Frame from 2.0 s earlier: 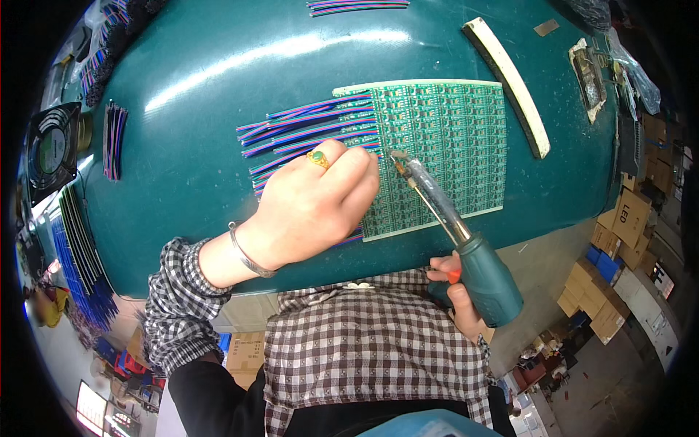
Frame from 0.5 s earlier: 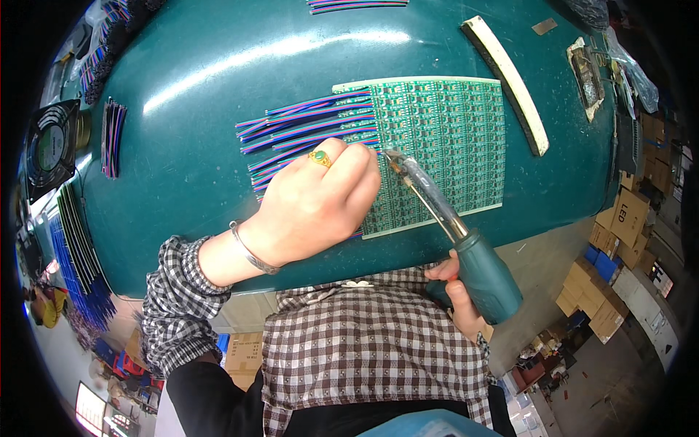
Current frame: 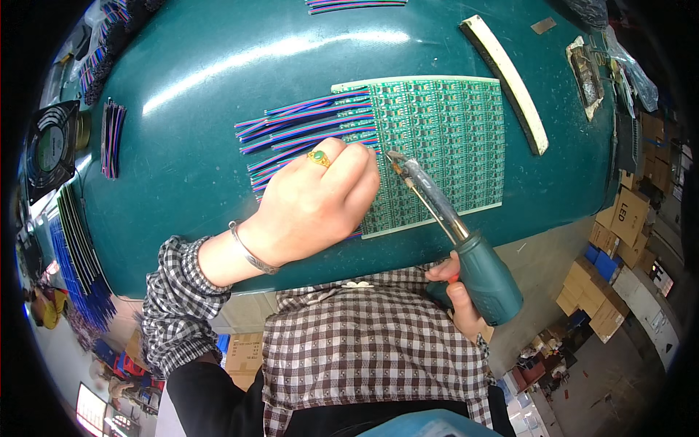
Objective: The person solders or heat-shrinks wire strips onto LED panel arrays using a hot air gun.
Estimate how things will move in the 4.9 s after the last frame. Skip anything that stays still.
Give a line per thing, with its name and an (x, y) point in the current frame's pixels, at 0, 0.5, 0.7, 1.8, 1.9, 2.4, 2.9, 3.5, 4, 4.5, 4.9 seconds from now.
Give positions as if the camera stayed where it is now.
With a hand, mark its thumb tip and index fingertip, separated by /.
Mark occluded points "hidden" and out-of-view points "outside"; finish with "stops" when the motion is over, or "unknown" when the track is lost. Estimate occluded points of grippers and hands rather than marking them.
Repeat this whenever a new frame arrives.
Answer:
green soldering gun: (481, 272) (478, 269) (477, 268) (521, 235) (521, 239) (535, 240) (533, 248) (530, 250) (525, 251) (493, 273) (484, 275)
multicolored wire strip: hidden hidden hidden hidden hidden (338, 49) (368, 63) (365, 64) (370, 110) (374, 161) (377, 160)
multicolored wire strip: hidden hidden hidden hidden hidden (339, 40) (374, 55) (342, 44) stops
multicolored wire strip: hidden hidden hidden hidden (356, 21) (353, 3) stops
left hand: (344, 185)/(366, 158) (345, 186)/(367, 157) (344, 185)/(366, 158) (322, 22)/(321, 11) (326, 34)/(322, 25) (306, 50)/(307, 41) (355, 63)/(349, 53) (352, 56)/(346, 49) (343, 184)/(373, 152) (354, 189)/(370, 166) (354, 193)/(366, 171)
right hand: (448, 285)/(449, 247) (442, 287)/(448, 247) (440, 287)/(446, 247) (507, 252)/(491, 221) (508, 251)/(494, 221) (521, 254)/(504, 221) (520, 261)/(505, 228) (514, 264)/(501, 230) (510, 269)/(493, 231) (464, 291)/(459, 256) (453, 291)/(454, 254)

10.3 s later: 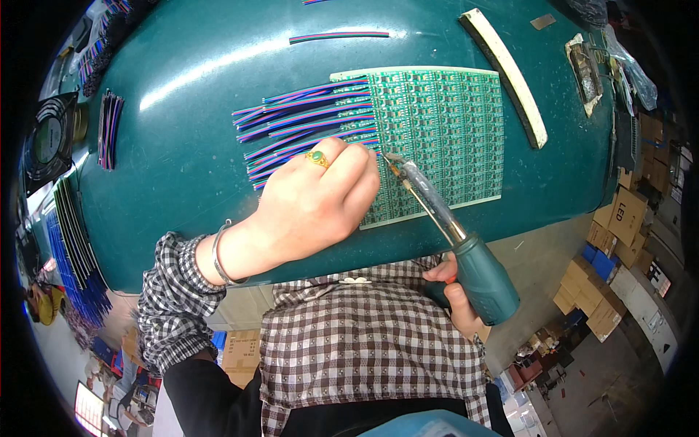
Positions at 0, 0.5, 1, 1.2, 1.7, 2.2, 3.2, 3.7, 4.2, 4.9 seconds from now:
green soldering gun: (479, 273) (477, 270) (481, 274) (489, 271) (519, 245) (528, 246) (497, 272) (491, 276) (481, 275) (479, 274)
multicolored wire strip: (339, 35) (339, 35) (339, 35) (339, 35) (339, 35) (363, 33) (376, 161) stops
right hand: (447, 289)/(440, 267) (444, 288)/(446, 250) (443, 290)/(445, 252) (452, 288)/(454, 246) (503, 264)/(487, 226) (513, 262)/(498, 227) (474, 290)/(465, 249) (463, 297)/(457, 268) (444, 292)/(448, 256) (436, 288)/(446, 265)

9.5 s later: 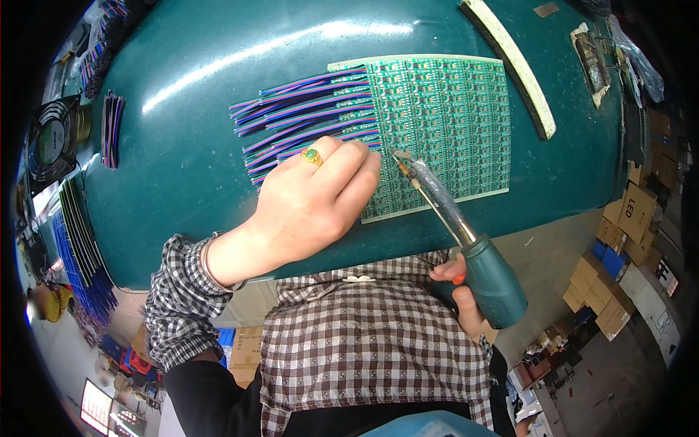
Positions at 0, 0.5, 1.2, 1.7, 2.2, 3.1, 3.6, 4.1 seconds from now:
left hand: (346, 181)/(372, 156) (351, 187)/(368, 161) (345, 183)/(368, 163) (352, 186)/(363, 166) (352, 184)/(364, 167) (340, 186)/(367, 161) stops
right hand: (445, 290)/(456, 257) (446, 292)/(458, 262) (441, 291)/(450, 257) (446, 289)/(445, 259) (430, 294)/(448, 257) (436, 295)/(451, 260) unknown

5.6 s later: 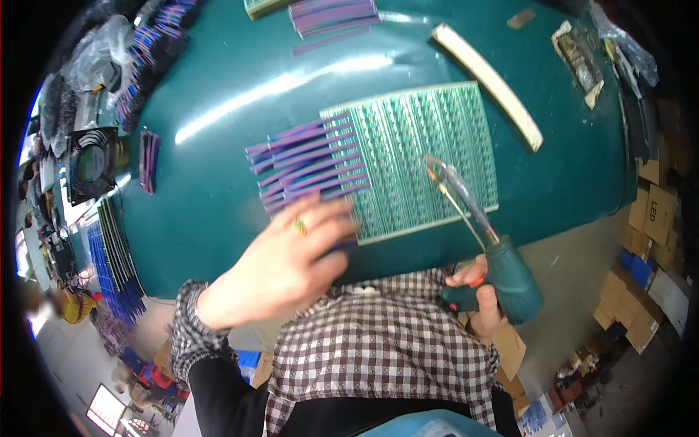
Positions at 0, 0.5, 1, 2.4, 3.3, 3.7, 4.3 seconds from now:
green soldering gun: (508, 273) (522, 261) (519, 268) (523, 254) (499, 287) (488, 291) (478, 289)
multicolored wire strip: (331, 40) (331, 40) (331, 40) (347, 61) (366, 187) stops
left hand: (325, 270)/(338, 258) (351, 220)/(367, 196) (354, 223)/(367, 198) (339, 66)/(331, 58) (350, 220)/(366, 193) (352, 218)/(364, 195) (353, 219)/(361, 203)
right hand: (479, 290)/(474, 258) (501, 282)/(490, 248) (496, 289)/(488, 248) (505, 268)/(492, 238) (471, 303)/(469, 267) (455, 308)/(455, 271) (436, 307)/(453, 274)

